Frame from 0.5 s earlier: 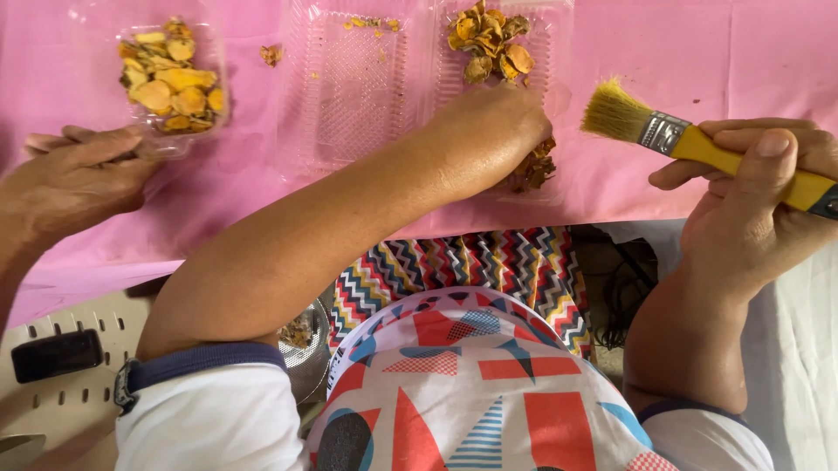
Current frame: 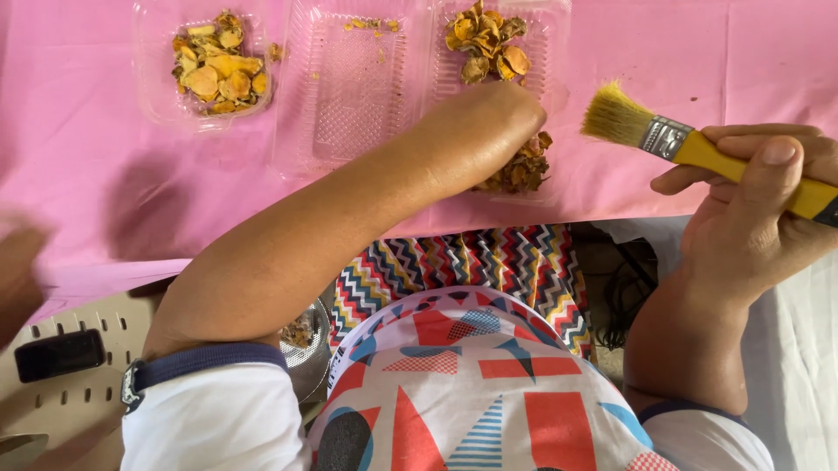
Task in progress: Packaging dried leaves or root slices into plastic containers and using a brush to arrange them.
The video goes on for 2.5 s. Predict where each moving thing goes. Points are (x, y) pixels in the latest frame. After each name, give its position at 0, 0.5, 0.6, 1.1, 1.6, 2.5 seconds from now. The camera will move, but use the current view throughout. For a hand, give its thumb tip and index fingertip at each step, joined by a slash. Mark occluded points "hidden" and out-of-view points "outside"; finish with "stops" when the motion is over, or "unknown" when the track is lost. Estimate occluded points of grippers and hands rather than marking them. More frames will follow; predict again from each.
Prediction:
yellow-handled paintbrush: (707, 153) (606, 193) (612, 192) (642, 148) (624, 158) (673, 109)
left hand: (483, 135)/(498, 138) (510, 108)/(515, 96) (503, 104)/(505, 85) (500, 107)/(504, 85) (503, 109)/(510, 91) (498, 109)/(502, 85)
right hand: (785, 140)/(726, 148) (654, 180)/(612, 176) (655, 182)/(615, 178) (693, 144)/(642, 143) (674, 140)/(620, 144) (725, 93)/(664, 108)

